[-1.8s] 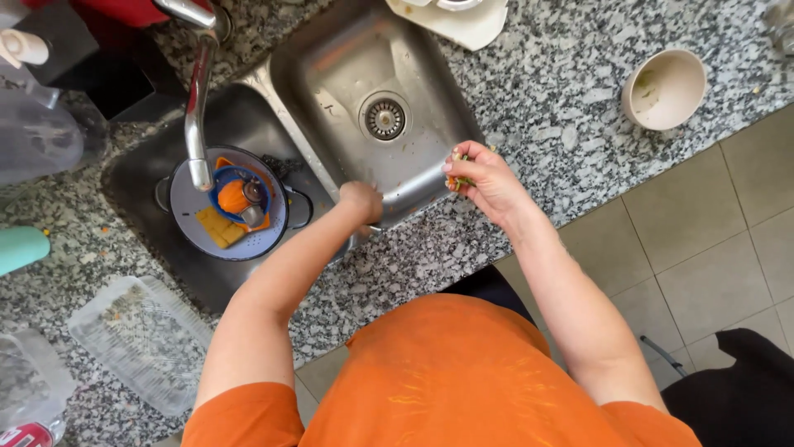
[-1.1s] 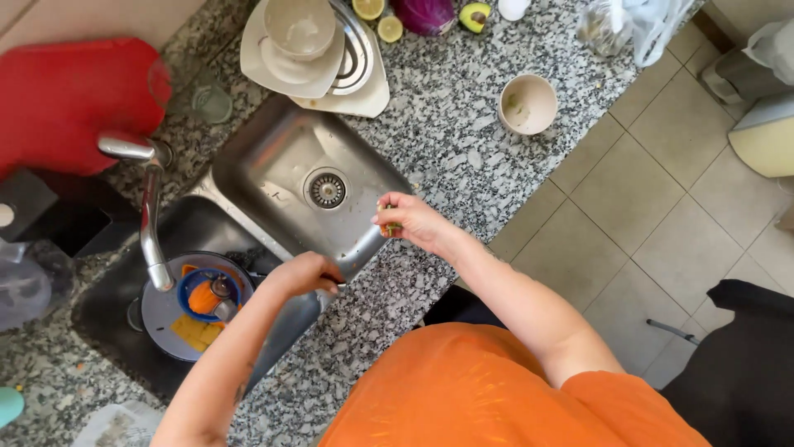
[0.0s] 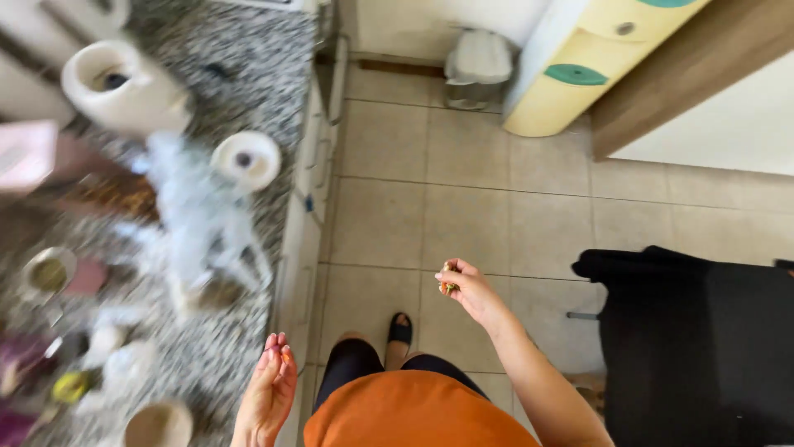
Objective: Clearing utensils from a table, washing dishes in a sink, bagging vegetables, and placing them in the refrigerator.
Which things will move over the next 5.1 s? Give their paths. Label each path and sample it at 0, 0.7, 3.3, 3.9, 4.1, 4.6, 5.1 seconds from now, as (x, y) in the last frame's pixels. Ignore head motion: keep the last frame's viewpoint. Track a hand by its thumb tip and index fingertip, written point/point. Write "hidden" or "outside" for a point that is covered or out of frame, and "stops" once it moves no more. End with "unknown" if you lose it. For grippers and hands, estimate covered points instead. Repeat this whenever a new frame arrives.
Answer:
food scraps: (447, 279) (573, 39) hidden hidden hidden hidden hidden
left hand: (271, 357)/(273, 342) (388, 61)/(392, 61) (535, 192)/(535, 190) (576, 336)/(572, 327) (586, 414)/(574, 390) outside outside
right hand: (436, 277)/(446, 273) (564, 34)/(571, 32) unknown

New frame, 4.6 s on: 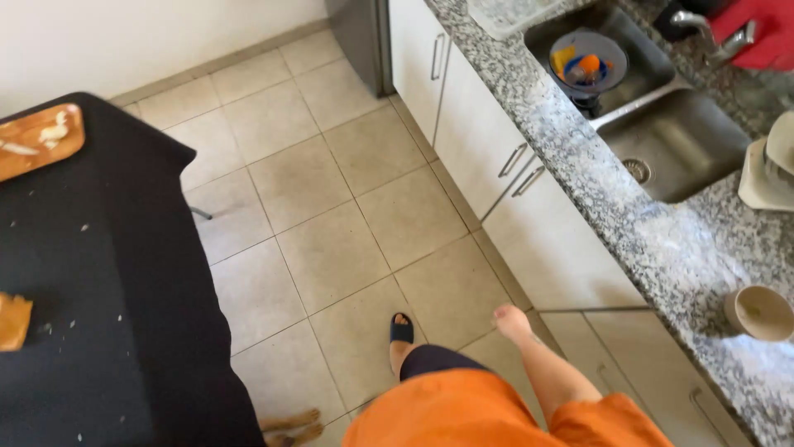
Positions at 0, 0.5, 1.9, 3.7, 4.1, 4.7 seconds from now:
white cabinet door: (558, 248) (558, 248) (520, 285) (518, 280) (553, 259) hidden
left hand: (306, 404)/(305, 404) (338, 226)/(338, 231) outside (450, 204)/(448, 203) (468, 172)/(460, 179) (689, 218)/(692, 225)
right hand: (496, 316)/(496, 311) (457, 203)/(460, 203) (468, 237)/(481, 240) (481, 223)/(488, 246) (536, 152)/(540, 185) (763, 356)/(771, 365)

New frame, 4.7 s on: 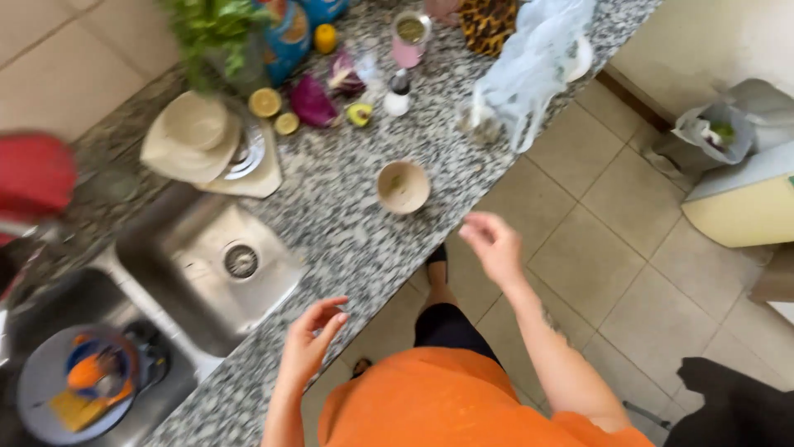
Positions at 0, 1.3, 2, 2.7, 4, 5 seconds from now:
translucent plastic shopping bag: (536, 65) (337, 261) (349, 248) (329, 202) (324, 216) (318, 197)
large red cabbage piece: (313, 101) (306, 96) (361, 79) hidden (240, 159) (240, 159)
small red cabbage wedge: (346, 76) (346, 76) (346, 76) (346, 76) (332, 112) (353, 218)
left hand: (345, 313)/(347, 299) (293, 264)/(265, 291) (286, 178)/(280, 169) (328, 177)/(332, 152) (311, 247)/(271, 213) (347, 255)/(315, 214)
right hand: (467, 227)/(470, 215) (315, 110)/(283, 107) (384, 92)/(314, 67) (313, 243)/(287, 224) (349, 139)/(297, 120) (363, 213)/(362, 227)

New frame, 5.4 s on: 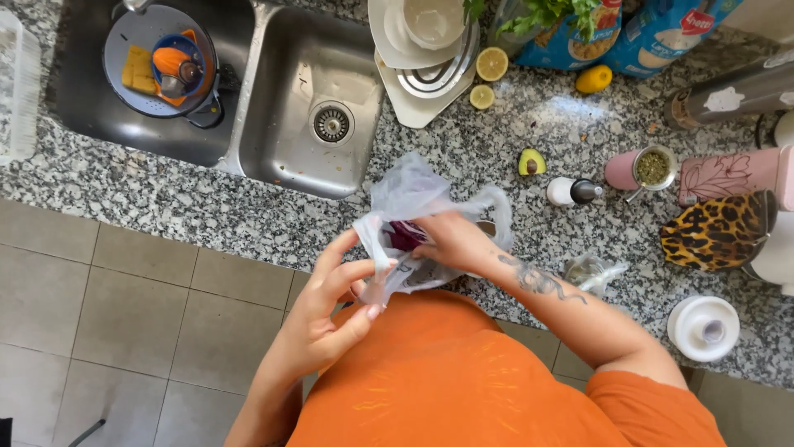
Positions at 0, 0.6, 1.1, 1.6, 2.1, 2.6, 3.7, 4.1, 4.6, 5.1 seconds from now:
translucent plastic shopping bag: (416, 214) (419, 224) (423, 235) (405, 163) (491, 184) (389, 275) (413, 81) (399, 90) (399, 96) (438, 164)
left hand: (373, 310)/(388, 272) (384, 319)/(392, 284) (321, 268)/(310, 226) (416, 185)/(409, 157) (457, 180)/(442, 169) (442, 243)/(437, 168) (451, 126)/(467, 135) (444, 120)/(445, 109) (424, 111)/(409, 97) (423, 156)/(417, 156)
right hand: (417, 255)/(406, 219) (426, 234)/(416, 224) (464, 267)/(503, 172) (522, 167)/(511, 133) (425, 223)/(453, 139) (418, 191)/(412, 194) (435, 193)/(467, 132) (502, 191)/(464, 152) (434, 235)/(449, 169) (418, 183)/(430, 155)

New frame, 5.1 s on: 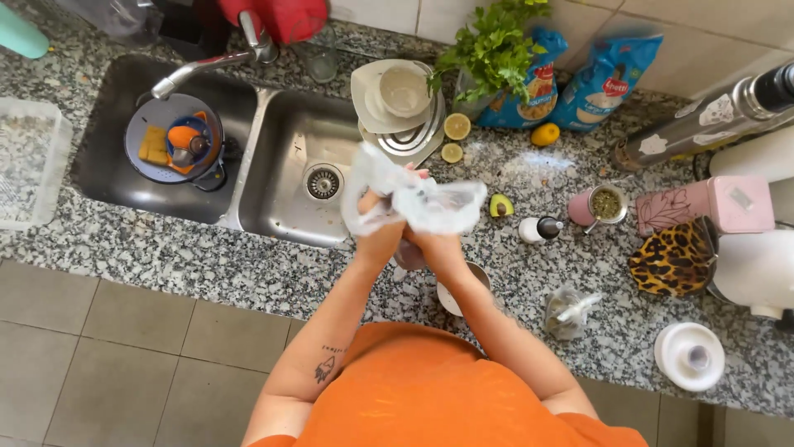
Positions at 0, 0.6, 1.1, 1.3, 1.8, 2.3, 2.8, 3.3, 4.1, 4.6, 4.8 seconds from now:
translucent plastic shopping bag: (412, 205) (390, 218) (387, 244) (379, 250) (375, 265) (371, 255) (365, 267) (354, 282) (362, 265) (364, 274) (376, 269)
left hand: (399, 199)/(394, 199) (400, 227)/(376, 193) (384, 276)/(368, 255) (356, 268)/(344, 276) (335, 262)/(331, 253) (322, 242)/(343, 243) (327, 240)/(342, 237) (360, 243)/(343, 239) (338, 271)/(322, 261) (370, 227)/(365, 228) (378, 238)/(383, 239)
right hand: (395, 221)/(405, 198) (414, 191)/(398, 192) (426, 220)/(422, 222) (423, 217)/(417, 220) (418, 224)/(415, 231) (397, 208)/(389, 219) (373, 237)/(359, 240) (370, 266)/(355, 269) (393, 259)/(386, 260) (386, 279)/(368, 268) (385, 254)/(373, 244)

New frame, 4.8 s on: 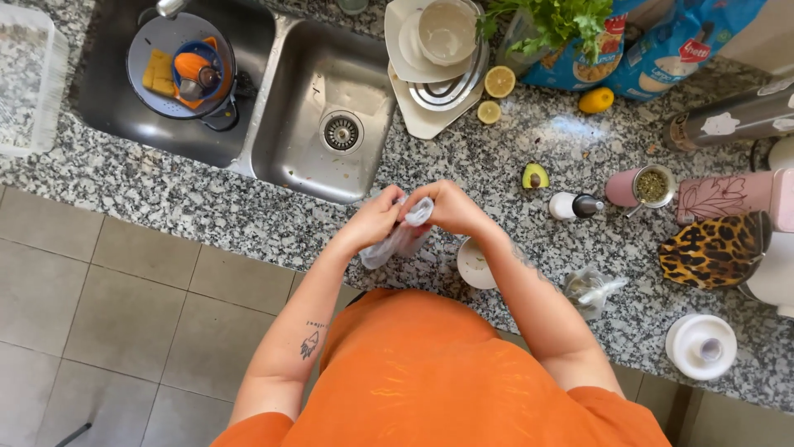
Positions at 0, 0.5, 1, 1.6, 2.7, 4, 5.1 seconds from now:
translucent plastic shopping bag: (397, 236) (399, 215) (398, 203) (402, 195) (409, 214) (427, 197) (409, 222)
left hand: (402, 203)/(405, 204) (407, 210)/(403, 202) (398, 220)/(399, 203) (413, 224)/(406, 206) (404, 200)/(396, 196) (420, 193)/(422, 197) (394, 187)/(395, 182)
right hand: (409, 221)/(397, 210) (415, 205)/(411, 197) (406, 208)/(406, 204) (413, 197)/(415, 195) (418, 207)/(421, 201) (427, 223)/(429, 209) (398, 211)/(410, 183)

